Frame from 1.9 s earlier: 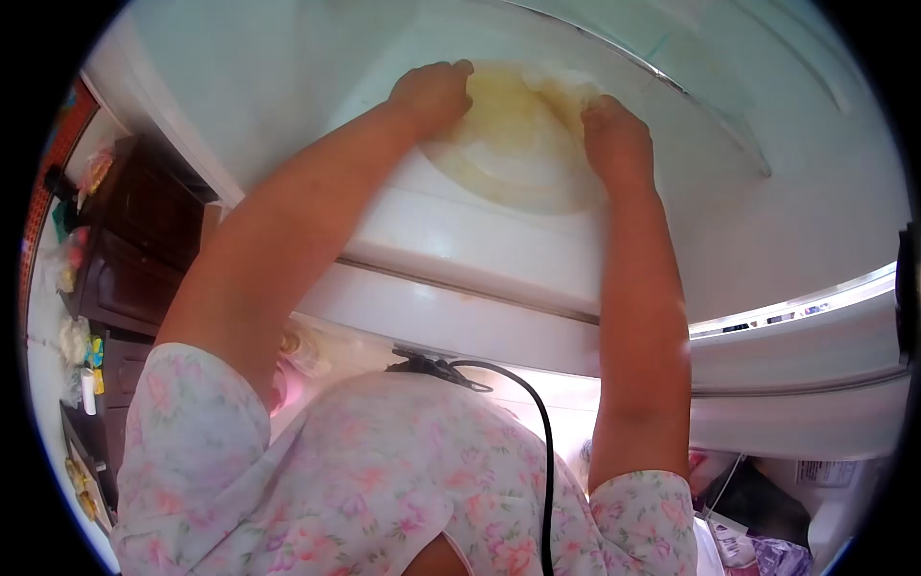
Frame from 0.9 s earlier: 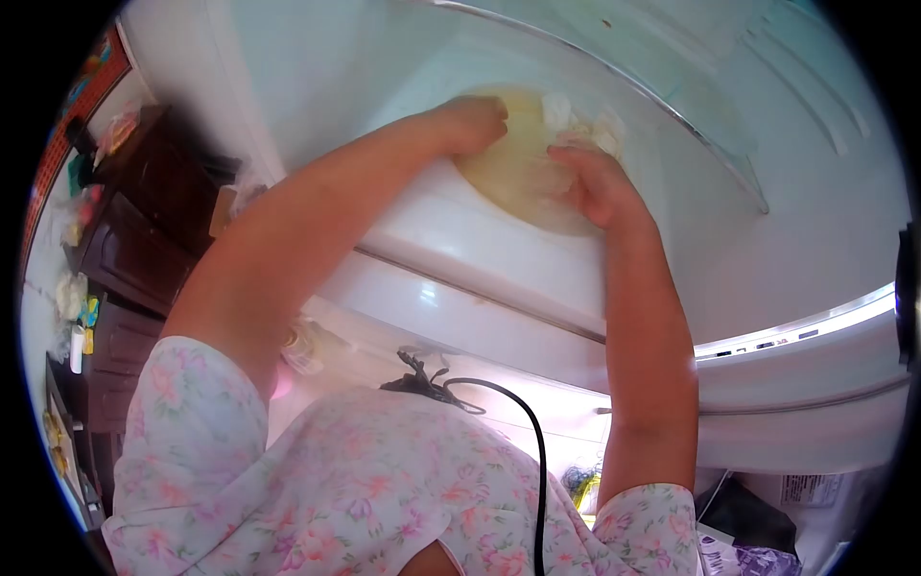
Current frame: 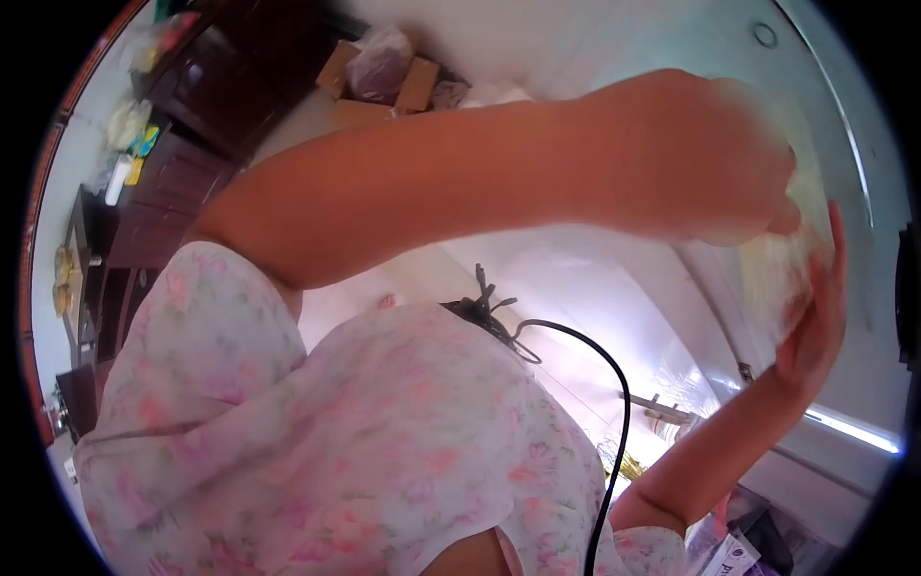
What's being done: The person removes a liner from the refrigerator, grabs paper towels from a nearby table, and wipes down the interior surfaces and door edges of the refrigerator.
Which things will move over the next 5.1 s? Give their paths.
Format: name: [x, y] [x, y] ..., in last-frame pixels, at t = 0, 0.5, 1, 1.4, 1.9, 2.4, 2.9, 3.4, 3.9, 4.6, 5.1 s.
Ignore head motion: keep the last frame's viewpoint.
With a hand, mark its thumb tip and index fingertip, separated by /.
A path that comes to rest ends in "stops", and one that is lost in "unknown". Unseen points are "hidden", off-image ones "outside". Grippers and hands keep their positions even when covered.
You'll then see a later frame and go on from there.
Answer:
yellow-stained paper liner: [781, 238] [429, 198] [298, 239] hidden hidden hidden hidden hidden hidden hidden hidden
crumpled stained paper towel: [773, 161] [773, 161] [773, 161] [773, 161] [764, 154] [737, 170] [747, 165] [747, 165] [747, 165] [747, 165] [736, 170]
small pale scrap: hidden hidden hidden hidden hidden hidden hidden hidden [745, 193] [386, 212] [395, 197]
left hand: [719, 200]/[735, 203] [327, 239]/[329, 231] [268, 297]/[266, 273] [361, 215]/[376, 202] [698, 188]/[723, 194] [665, 186]/[688, 196] [659, 181]/[682, 189] [666, 179]/[689, 187] [561, 162]/[551, 126] [389, 232]/[381, 194] [393, 202]/[390, 187]
right hand: [815, 247]/[828, 204] [428, 190]/[467, 124] [339, 210]/[345, 186] [681, 283]/[668, 275] [758, 166]/[770, 164] [755, 142]/[757, 124] [744, 120]/[746, 97] [777, 164]/[776, 154] [727, 177]/[730, 152] [775, 210]/[784, 178] [723, 113]/[734, 111]

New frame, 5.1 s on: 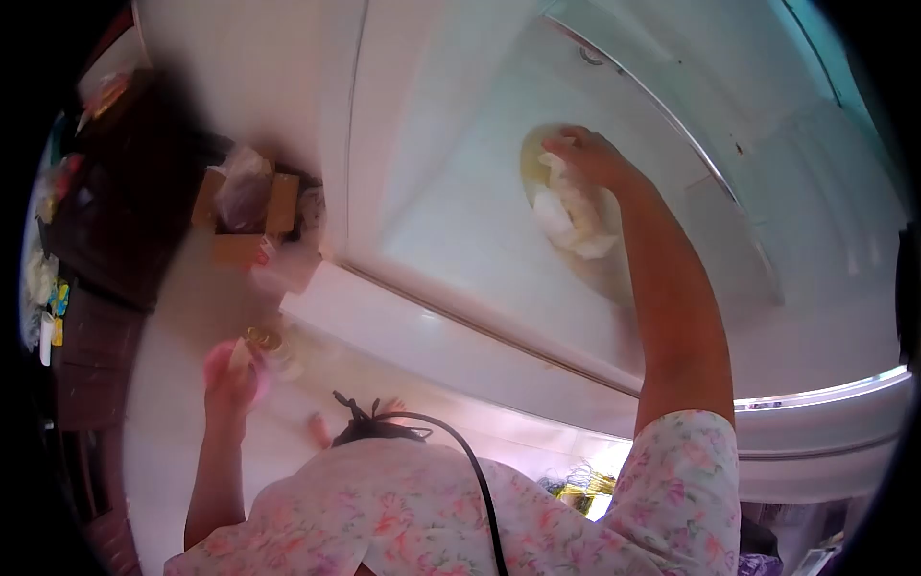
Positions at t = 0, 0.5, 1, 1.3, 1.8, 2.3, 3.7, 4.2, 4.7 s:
crumpled stained paper towel: [570, 209] [601, 268] [618, 262] [618, 262] [618, 262] [603, 256] [521, 81] [546, 93] [487, 142]
small pale scrap: [239, 356] [215, 366] hidden hidden hidden hidden hidden hidden hidden
left hand: [237, 363]/[233, 345] [215, 376]/[213, 361] [198, 364]/[209, 359] [206, 364]/[208, 346] [216, 421]/[231, 378] [199, 384]/[179, 347] [332, 281]/[344, 259] [323, 288]/[345, 258] [328, 292]/[354, 264]
right hand: [544, 143]/[565, 131] [547, 220]/[548, 204] [621, 225]/[630, 216] [696, 238]/[721, 235] [207, 425]/[193, 359] [620, 269]/[626, 244] [522, 83]/[515, 71] [553, 97]/[545, 87] [491, 165]/[490, 141]

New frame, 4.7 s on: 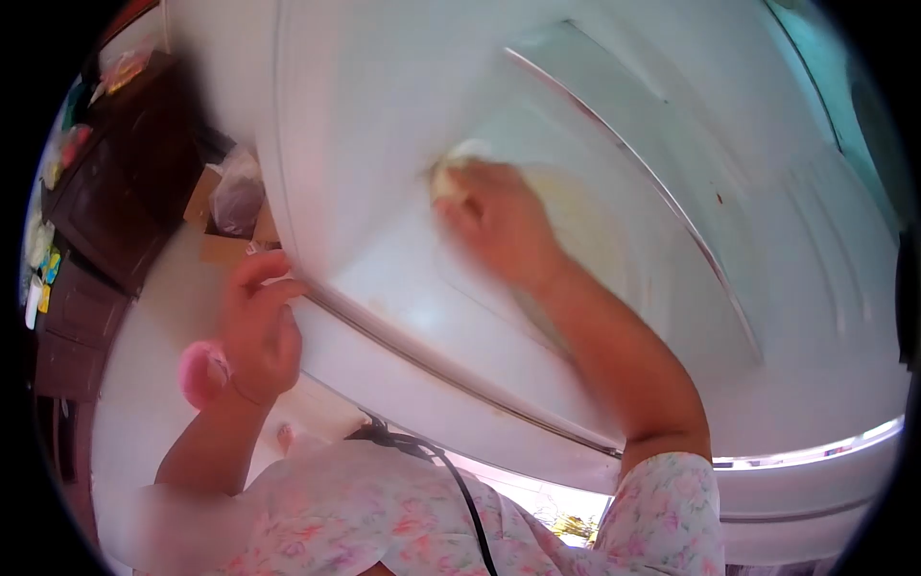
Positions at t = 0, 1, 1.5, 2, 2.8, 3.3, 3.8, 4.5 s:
crumpled stained paper towel: [449, 176] [604, 242] [595, 254] [555, 260] [595, 228] [575, 292] [559, 321] [565, 319]
left hand: [278, 311]/[301, 288] [277, 299]/[294, 280] [287, 307]/[303, 289] [285, 310]/[305, 289] [266, 293]/[286, 275] [289, 313]/[305, 294] [285, 314]/[300, 292] [293, 323]/[308, 308]
right hand: [450, 199]/[453, 174] [605, 251]/[607, 239] [601, 232]/[602, 226] [563, 270]/[552, 254] [605, 231]/[598, 228] [595, 304]/[575, 273] [582, 346]/[547, 330] [548, 317]/[554, 318]

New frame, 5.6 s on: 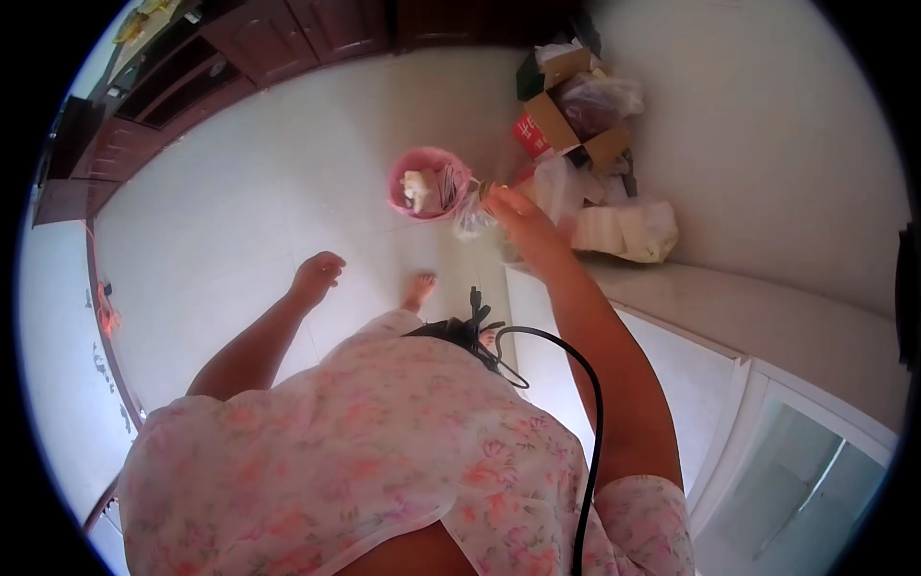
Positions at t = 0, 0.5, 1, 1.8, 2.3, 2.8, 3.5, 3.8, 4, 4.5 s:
left hand: [336, 265]/[341, 265] [367, 225]/[369, 223] [441, 265]/[444, 261] [321, 278]/[324, 271] [196, 217]/[202, 214] [241, 39]/[244, 36] outside outside stops
right hand: [495, 194]/[495, 184] [771, 471]/[766, 462] [760, 437]/[752, 438] [630, 294]/[617, 311] [466, 178]/[468, 182] [437, 79]/[441, 80] outside outside outside outside

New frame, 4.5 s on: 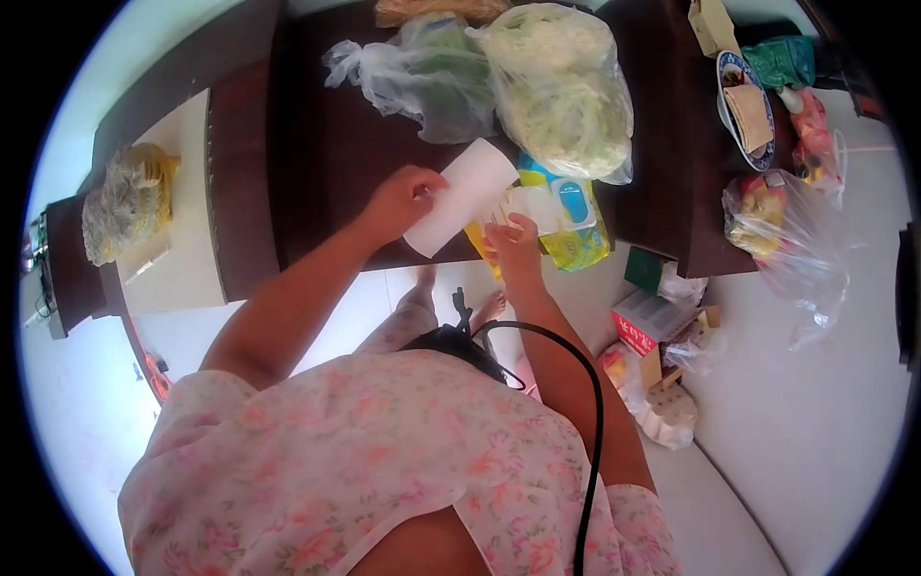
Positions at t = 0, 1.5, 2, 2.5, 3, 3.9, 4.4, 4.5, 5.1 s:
white paper towel roll: [460, 197] [362, 137] stops
white paper towel sheet: hidden [525, 231] [498, 278] [595, 369] [604, 515] outside outside outside [685, 539]
left hand: [432, 199]/[439, 180] [424, 239]/[432, 201] [452, 243]/[475, 205] [441, 167]/[438, 160] [568, 353]/[582, 340] outside outside [660, 573]/[661, 575] [665, 564]/[667, 566]
right hand: [489, 219]/[503, 213] [630, 274]/[612, 239] [563, 348]/[582, 326] [645, 337]/[622, 362] [599, 523]/[607, 518] outside outside outside [702, 534]/[703, 532]

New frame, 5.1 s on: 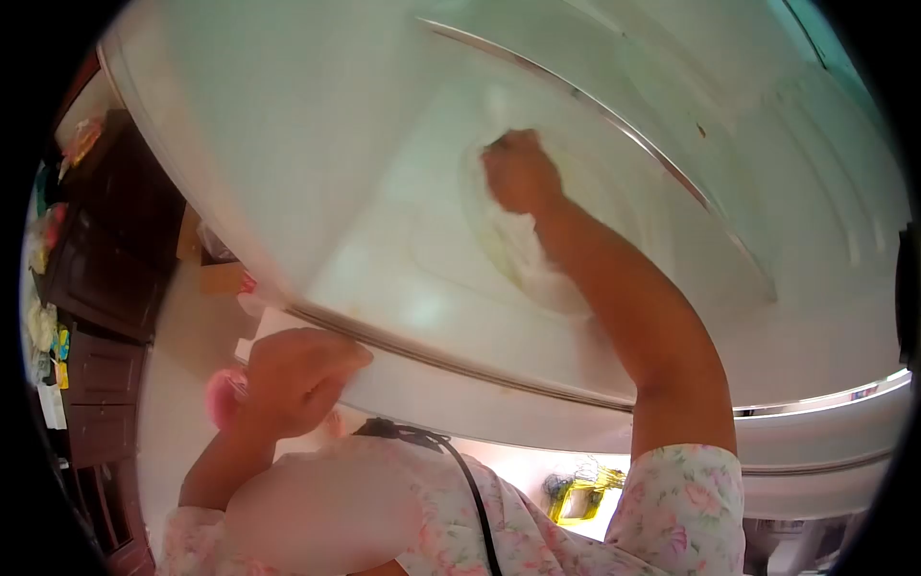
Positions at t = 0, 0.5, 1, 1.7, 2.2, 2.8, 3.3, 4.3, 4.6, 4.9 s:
white paper towel sheet: [521, 230] [555, 244] [600, 252] [492, 176] [535, 246] [605, 246] [570, 215] [554, 188] [572, 248] [572, 267]
left hand: [340, 364]/[361, 355] [337, 363]/[356, 353] [333, 373]/[352, 366] [331, 372]/[356, 364] [329, 373]/[348, 365] [333, 375]/[353, 370] [338, 372]/[358, 368] [341, 367]/[358, 360] [331, 375]/[348, 372] [336, 384]/[350, 385]
right hand: [503, 168]/[502, 166] [516, 178]/[503, 162] [594, 222]/[588, 210] [486, 191]/[471, 166] [540, 245]/[527, 226] [610, 253]/[604, 235] [571, 207]/[567, 193] [564, 190]/[548, 175] [580, 235]/[579, 232] [576, 248]/[570, 242]

